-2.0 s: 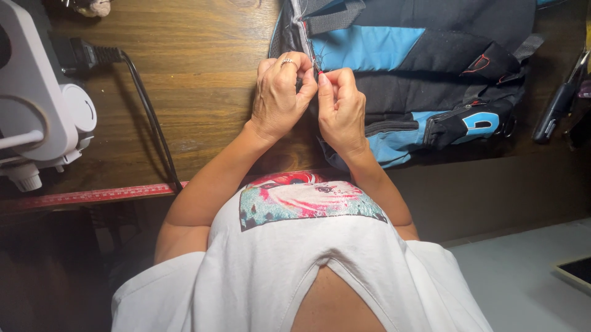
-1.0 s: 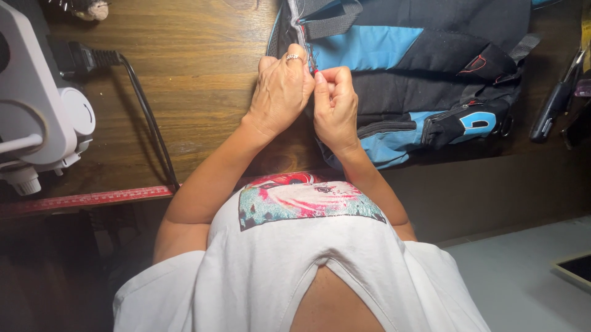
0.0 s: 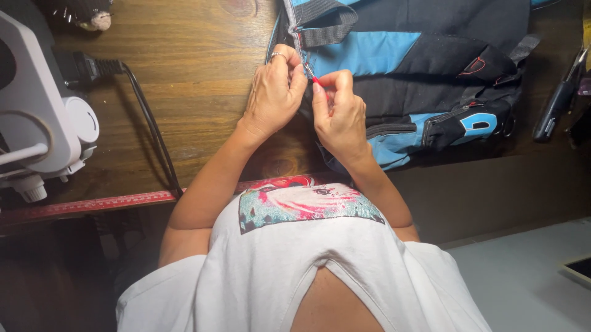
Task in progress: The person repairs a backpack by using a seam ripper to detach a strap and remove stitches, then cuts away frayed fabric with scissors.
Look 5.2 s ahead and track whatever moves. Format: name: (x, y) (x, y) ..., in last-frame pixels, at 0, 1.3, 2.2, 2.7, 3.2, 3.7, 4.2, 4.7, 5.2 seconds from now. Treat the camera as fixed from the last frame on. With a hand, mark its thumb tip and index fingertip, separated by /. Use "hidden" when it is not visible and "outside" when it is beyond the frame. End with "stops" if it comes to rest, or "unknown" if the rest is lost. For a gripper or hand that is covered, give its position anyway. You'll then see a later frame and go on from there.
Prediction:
red seam ripper: (316, 81) (315, 69) (314, 60) (316, 60) (314, 62) (314, 59) (310, 56) (316, 55) (322, 51)
left hand: (299, 68)/(295, 67) (300, 63)/(299, 60) (295, 55)/(295, 53) (296, 55)/(294, 56) (300, 54)/(300, 54) (305, 53)/(292, 57) (296, 50)/(293, 59) (295, 48)/(295, 52) (290, 47)/(290, 52)
right hand: (316, 87)/(323, 86) (315, 76)/(321, 77) (314, 66)/(321, 67) (317, 66)/(322, 67) (316, 69)/(323, 70) (314, 64)/(320, 68) (311, 63)/(316, 64) (317, 62)/(323, 65) (305, 53)/(314, 48)

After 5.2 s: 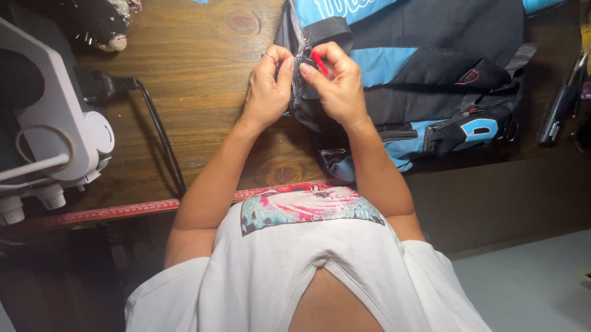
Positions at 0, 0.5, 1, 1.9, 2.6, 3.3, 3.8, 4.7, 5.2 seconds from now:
red seam ripper: (319, 63) (327, 64) (329, 70) (315, 64) (318, 57) (323, 47) (319, 69) (308, 72) (305, 70)
left hand: (289, 61)/(289, 66) (299, 67)/(300, 54) (296, 62)/(299, 61) (292, 65)/(293, 61) (288, 59)/(288, 55) (293, 60)/(292, 59) (291, 65)/(291, 62) (295, 71)/(290, 71) (304, 58)/(298, 55)
right hand: (302, 65)/(311, 60) (311, 68)/(317, 64) (313, 71)/(321, 70) (305, 64)/(306, 74) (301, 56)/(298, 62) (303, 49)/(306, 58) (325, 74)/(325, 76) (316, 70)/(313, 78) (309, 76)/(307, 77)

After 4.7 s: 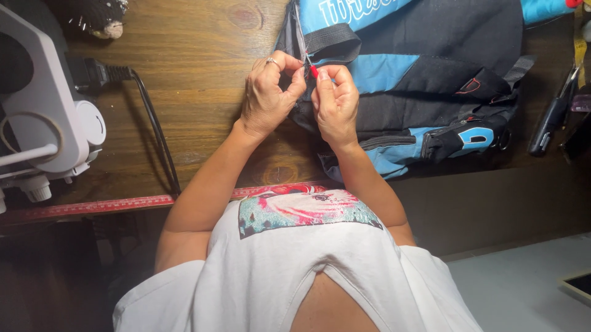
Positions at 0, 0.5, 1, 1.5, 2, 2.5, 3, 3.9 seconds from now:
red seam ripper: (314, 72) (312, 70) (315, 71) (353, 42) (340, 35) (325, 29) (322, 31) (322, 33)
left hand: (300, 71)/(296, 70) (311, 58)/(305, 54) (304, 59)/(300, 57) (296, 59)/(294, 52) (303, 45)/(294, 38) (262, 44)/(264, 48) (285, 55)/(283, 52) (284, 46)/(288, 57)
right hand: (322, 71)/(318, 78) (315, 77)/(313, 77) (315, 78)/(319, 78) (343, 56)/(365, 28) (361, 39)/(348, 23) (333, 19)/(337, 20) (331, 17)/(339, 23) (326, 24)/(335, 10)

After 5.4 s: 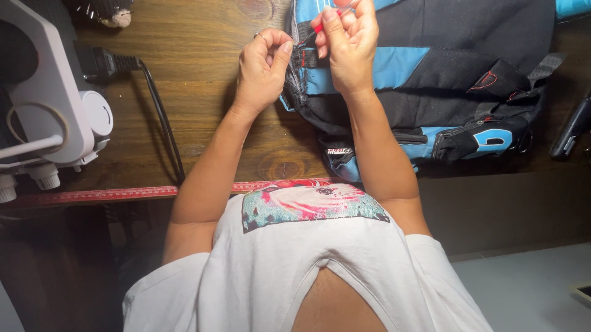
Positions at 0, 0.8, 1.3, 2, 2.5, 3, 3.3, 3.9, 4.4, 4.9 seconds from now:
red seam ripper: (322, 27) (314, 14) (322, 31) (319, 28) (310, 30) (320, 27) (316, 28) (325, 21) (319, 25) (311, 35)
left hand: (288, 45)/(291, 47) (287, 46)/(290, 49) (292, 45)/(293, 47) (288, 47)/(291, 47) (293, 46)/(293, 48) (296, 48)/(296, 49) (293, 53)/(292, 51) (294, 53)/(291, 61) (293, 51)/(293, 51) (285, 50)/(284, 58)
right hand: (327, 9)/(335, 6) (303, 11)/(316, 13) (328, 14)/(338, 12) (328, 9)/(336, 10) (308, 7)/(314, 21) (325, 6)/(329, 18) (320, 5)/(324, 15) (336, 0)/outside (326, 1)/(331, 7) (316, 18)/(322, 15)

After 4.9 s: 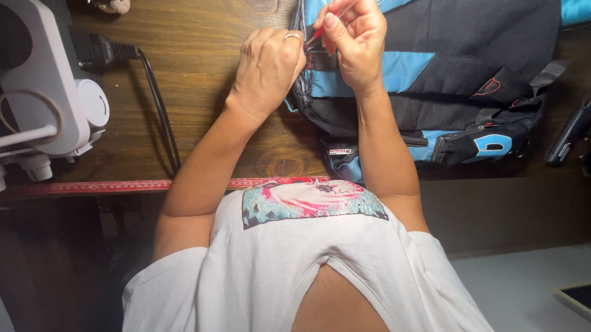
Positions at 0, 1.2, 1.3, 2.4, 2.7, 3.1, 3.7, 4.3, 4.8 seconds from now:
red seam ripper: (320, 31) (360, 66) (357, 63) (362, 48) (358, 49) (349, 56) (335, 66) (325, 67) (323, 68)
left hand: (292, 46)/(290, 54) (303, 34)/(297, 42) (306, 33)/(300, 43) (311, 40)/(303, 38) (313, 35)/(307, 35) (311, 37)/(308, 43) (311, 39)/(310, 45) stops
right hand: (326, 14)/(333, 12) (340, 48)/(346, 43) (333, 42)/(341, 44) (329, 37)/(368, 19) (324, 37)/(361, 8) (372, 31)/(377, 15) (336, 90)/(333, 81) (324, 80)/(326, 66) (319, 78)/(326, 72)

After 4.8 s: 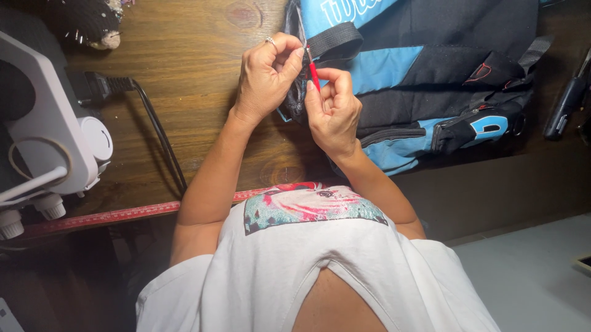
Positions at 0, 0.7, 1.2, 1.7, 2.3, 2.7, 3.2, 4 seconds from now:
black and blue backpack: (411, 73) (413, 73) (410, 72) (415, 70) (423, 72) stops
red seam ripper: (314, 75) (315, 55) (344, 54) outside (369, 23) (375, 12) outside outside
left hand: (300, 50)/(301, 55) (301, 59)/(301, 60) (300, 43)/(294, 55) (302, 50)/(297, 59) (323, 33)/(324, 41) (324, 43)/(327, 40) (323, 49)/(322, 44) (297, 6)/(294, 4)
right hand: (311, 84)/(318, 78) (311, 64)/(317, 57) (338, 62)/(346, 39) (313, 37)/outside (353, 53)/(358, 59) (352, 45)/(355, 20) (335, 15)/(341, 20) (329, 0)/outside

